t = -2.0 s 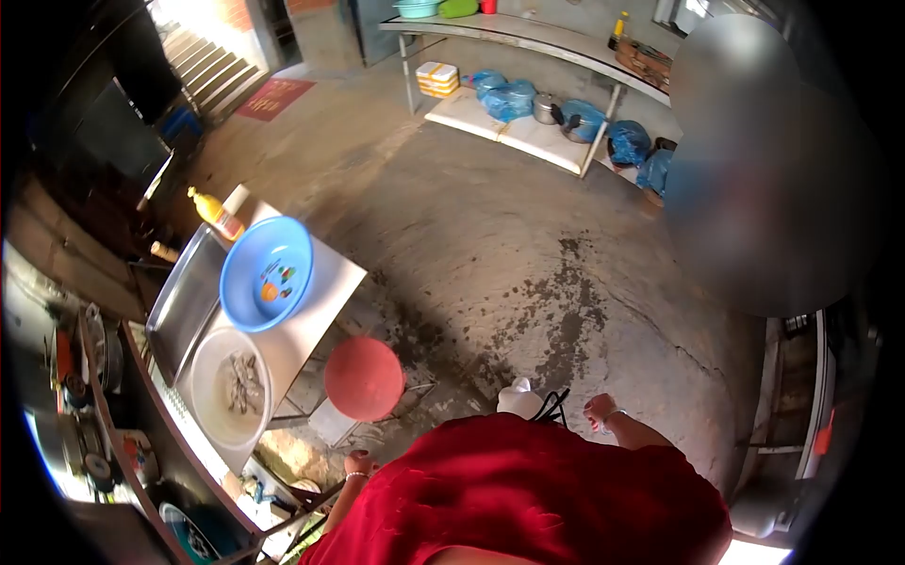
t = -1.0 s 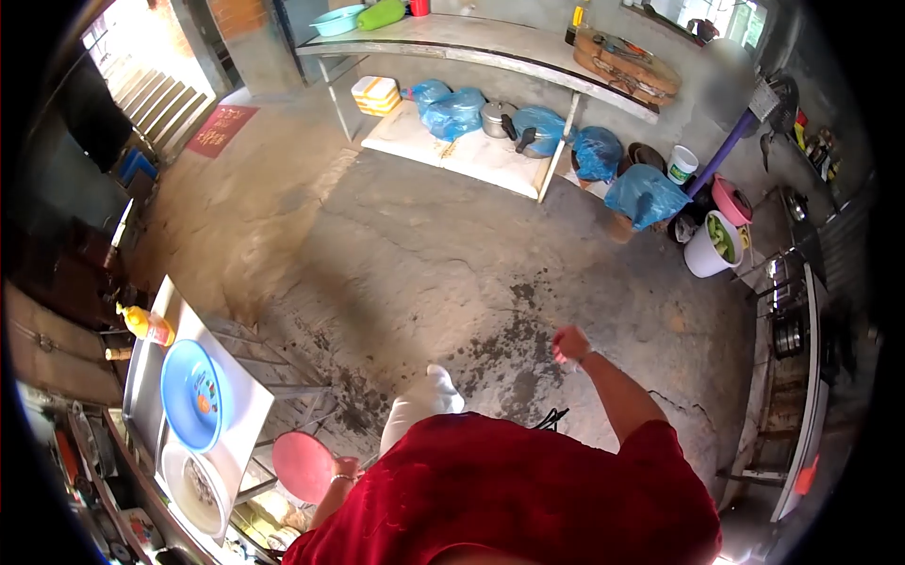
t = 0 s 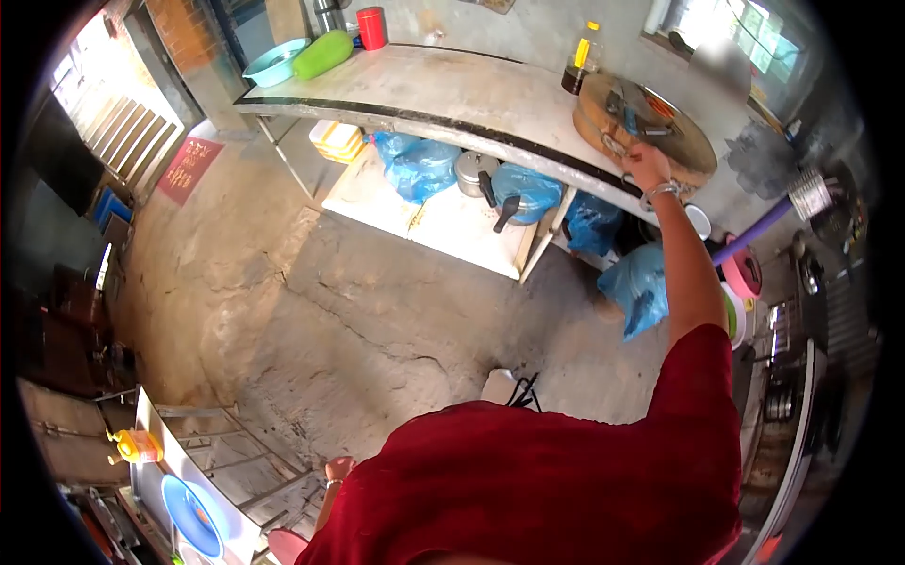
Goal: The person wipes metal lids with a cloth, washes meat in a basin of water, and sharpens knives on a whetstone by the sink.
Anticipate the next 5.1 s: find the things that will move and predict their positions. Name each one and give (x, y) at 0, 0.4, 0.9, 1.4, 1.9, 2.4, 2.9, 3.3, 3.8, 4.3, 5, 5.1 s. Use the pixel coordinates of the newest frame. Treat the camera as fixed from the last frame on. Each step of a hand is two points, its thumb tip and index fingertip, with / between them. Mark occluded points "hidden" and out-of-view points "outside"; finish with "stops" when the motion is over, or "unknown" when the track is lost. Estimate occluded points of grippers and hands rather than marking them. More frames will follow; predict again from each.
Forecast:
blue-handled cleaver: (621, 107) (618, 107) (608, 90) (534, 49) (292, 492) outside outside outside outside outside outside outside
black-handled cleaver: (646, 117) (633, 94) (611, 86) (535, 44) (290, 494) outside outside outside outside outside outside outside
left hand: (351, 462)/(351, 462) (399, 464)/(398, 467) (416, 470)/(419, 473) (430, 496)/(440, 497) (443, 558)/(442, 554) outside (516, 551)/(519, 549) outside outside outside outside outside
right hand: (623, 160)/(629, 155) (626, 114)/(632, 106) (600, 106)/(610, 97) (563, 99)/(554, 66) (349, 456)/(304, 466) (295, 539)/(277, 555) outside outside outside outside outside outside

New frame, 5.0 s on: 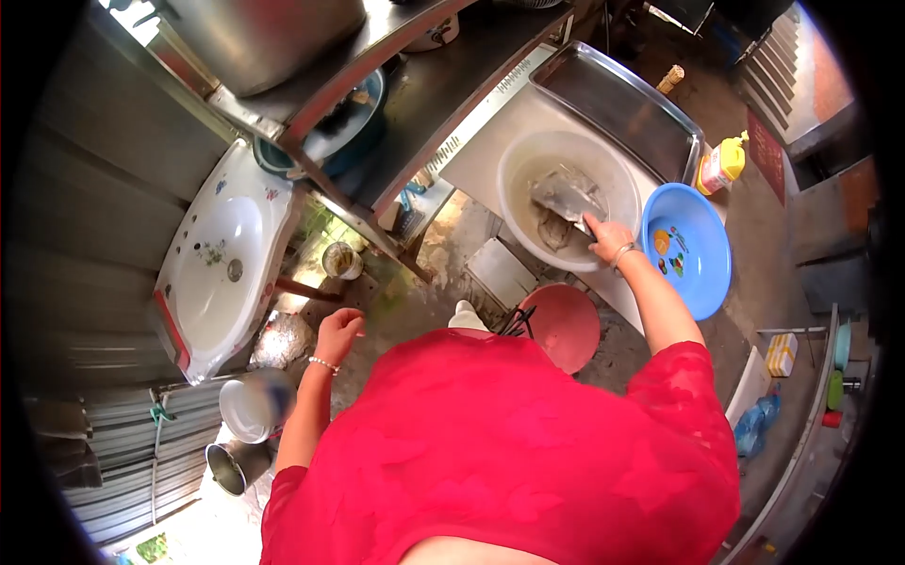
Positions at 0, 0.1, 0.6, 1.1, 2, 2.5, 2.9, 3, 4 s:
blue-handled cleaver: (568, 199) (565, 206) (518, 165) (503, 169) (478, 181) (444, 170) (326, 222) (296, 252) (197, 308)
black-handled cleaver: (574, 195) (574, 196) (582, 192) (575, 198) (677, 250) (667, 238) (667, 238) (667, 238) hidden
grey cloth: (554, 223) (554, 223) (554, 223) (554, 223) (554, 223) (554, 223) (561, 205) (571, 211) (206, 275)
left hand: (360, 320)/(363, 318) (374, 296)/(377, 296) (524, 203)/(520, 217) (500, 195)/(506, 203) (464, 213)/(462, 213) (427, 212)/(425, 212) (327, 278)/(327, 274) (298, 309)/(298, 303) (191, 314)/(200, 319)
right hand: (592, 247)/(585, 216) (589, 246)/(584, 217) (545, 214)/(555, 184) (590, 239)/(597, 226) (674, 283)/(678, 280) (562, 215)/(577, 176) (581, 206)/(578, 190) (591, 201)/(588, 193) (193, 261)/(180, 259)

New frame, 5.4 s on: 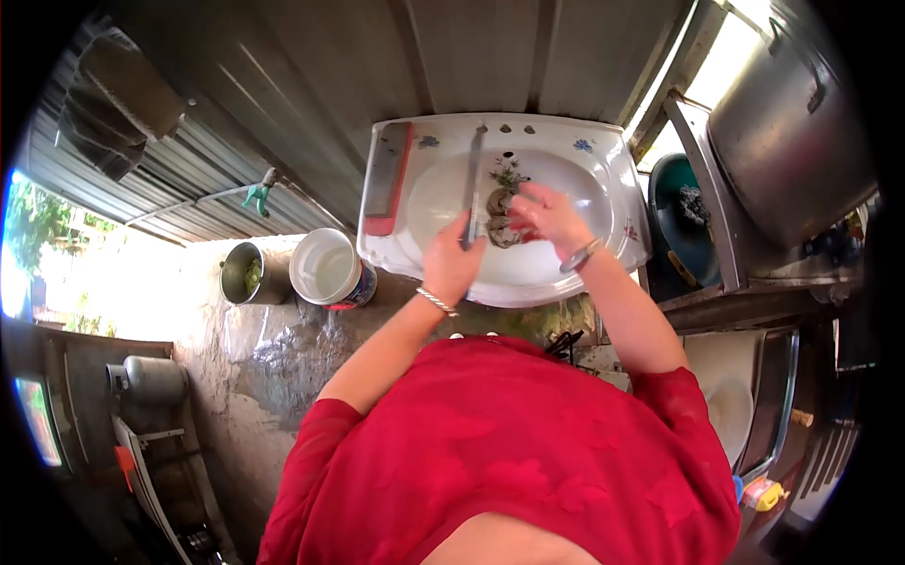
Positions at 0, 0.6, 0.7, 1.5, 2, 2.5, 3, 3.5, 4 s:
blue-handled cleaver: (472, 181) (367, 166) (366, 174) (381, 197) (384, 173) (392, 165) (397, 193) (404, 186) (400, 166)
grey cloth: (503, 216) (522, 210) stops
left hand: (479, 240)/(466, 214) (337, 207)/(338, 180) (336, 203)/(341, 179) (354, 202)/(362, 186) (361, 180)/(369, 165) (366, 174)/(378, 159) (372, 188)/(383, 175) (375, 181)/(389, 167) (373, 171)/(387, 159)
right hand: (513, 201)/(519, 188) (418, 188)/(413, 170) (409, 192)/(403, 173) (417, 227)/(406, 192) (420, 208)/(410, 176) (425, 210)/(416, 172) (429, 233)/(427, 194) (429, 231)/(428, 188) (428, 221)/(425, 178)

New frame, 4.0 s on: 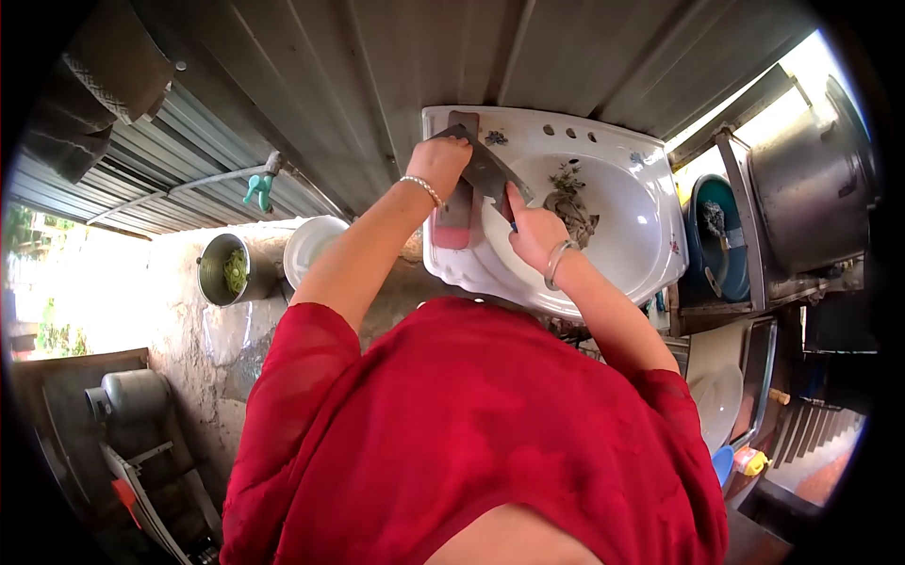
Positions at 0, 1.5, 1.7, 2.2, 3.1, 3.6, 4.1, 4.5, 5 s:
blue-handled cleaver: (485, 169) (459, 189) (463, 206) (463, 208) (463, 173) (465, 170) (483, 191) (486, 193) (491, 214)
left hand: (450, 172)/(464, 158) (425, 190)/(432, 171) (427, 205)/(433, 184) (429, 209)/(435, 189) (430, 181)/(436, 163) (433, 175)/(439, 156) (451, 195)/(460, 170) (456, 194)/(463, 171) (459, 207)/(468, 185)
right hand: (521, 238)/(517, 188) (508, 241)/(489, 197) (511, 254)/(491, 208) (513, 253)/(493, 208) (510, 231)/(492, 184) (510, 230)/(495, 181) (523, 254)/(513, 201) (523, 259)/(516, 207) (524, 273)/(518, 220)

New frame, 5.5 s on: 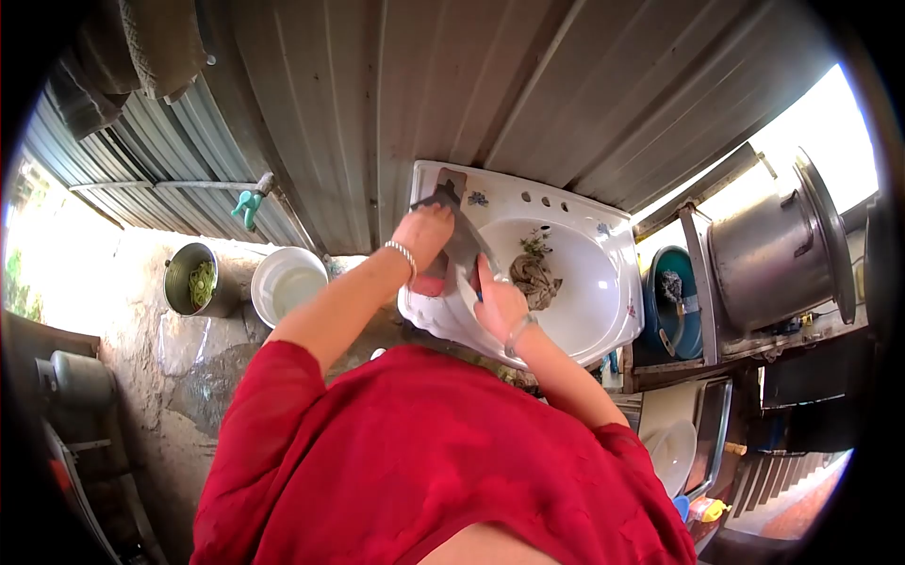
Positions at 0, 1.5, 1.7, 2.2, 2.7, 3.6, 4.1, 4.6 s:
blue-handled cleaver: (464, 242) (466, 266) (462, 230) (437, 248) (432, 216) (428, 234) (425, 241) (400, 223)
grey cloth: (534, 280) (534, 280) (534, 280) (534, 280) (534, 280) (519, 282) (418, 218) (517, 249)
left hand: (433, 236)/(445, 217) (432, 257)/(449, 235) (431, 232)/(443, 215) (404, 249)/(417, 229) (428, 266)/(426, 268) (423, 287)/(420, 288) (425, 286)/(420, 290) (411, 270)/(407, 276)
right hand: (486, 303)/(488, 256) (493, 320)/(492, 269) (488, 296)/(485, 246) (475, 302)/(464, 256) (454, 276)/(459, 231) (520, 275)/(518, 257) (426, 231)/(429, 209) (512, 238)/(525, 227)

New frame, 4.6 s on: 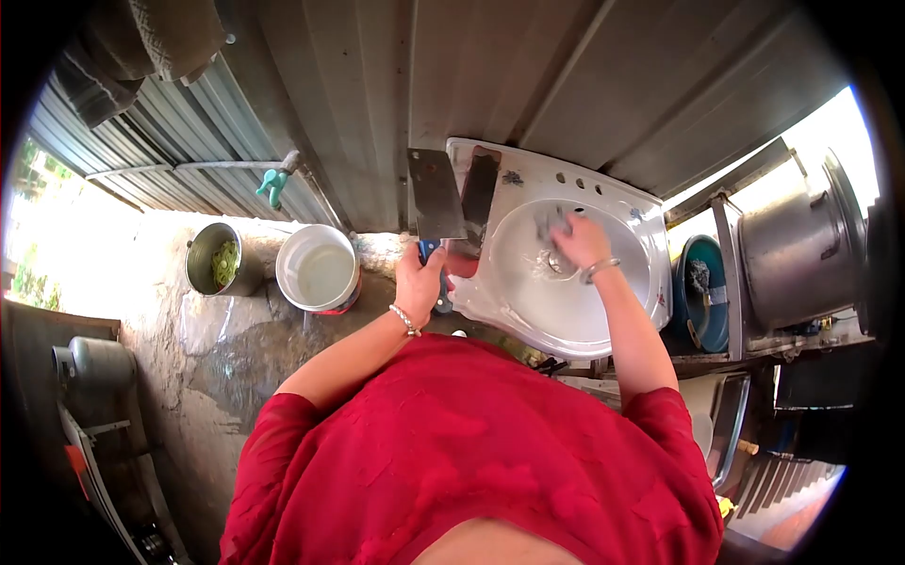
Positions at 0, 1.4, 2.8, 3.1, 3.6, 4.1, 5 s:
blue-handled cleaver: (436, 202) (469, 224) (490, 234) (493, 203) (504, 225) (502, 239) (493, 246)
grey cloth: (553, 232) (570, 264) stops
left hand: (446, 251)/(442, 256) (432, 223)/(442, 199) (451, 219)/(459, 202) (458, 193)/(464, 179) (470, 203)/(476, 192) (468, 214)/(479, 201) (459, 221)/(471, 205)
right hand: (548, 220)/(561, 209) (509, 266)/(502, 230) (525, 281)/(521, 239) (523, 258)/(523, 219) (529, 278)/(532, 239) (525, 294)/(531, 251) (518, 300)/(522, 254)

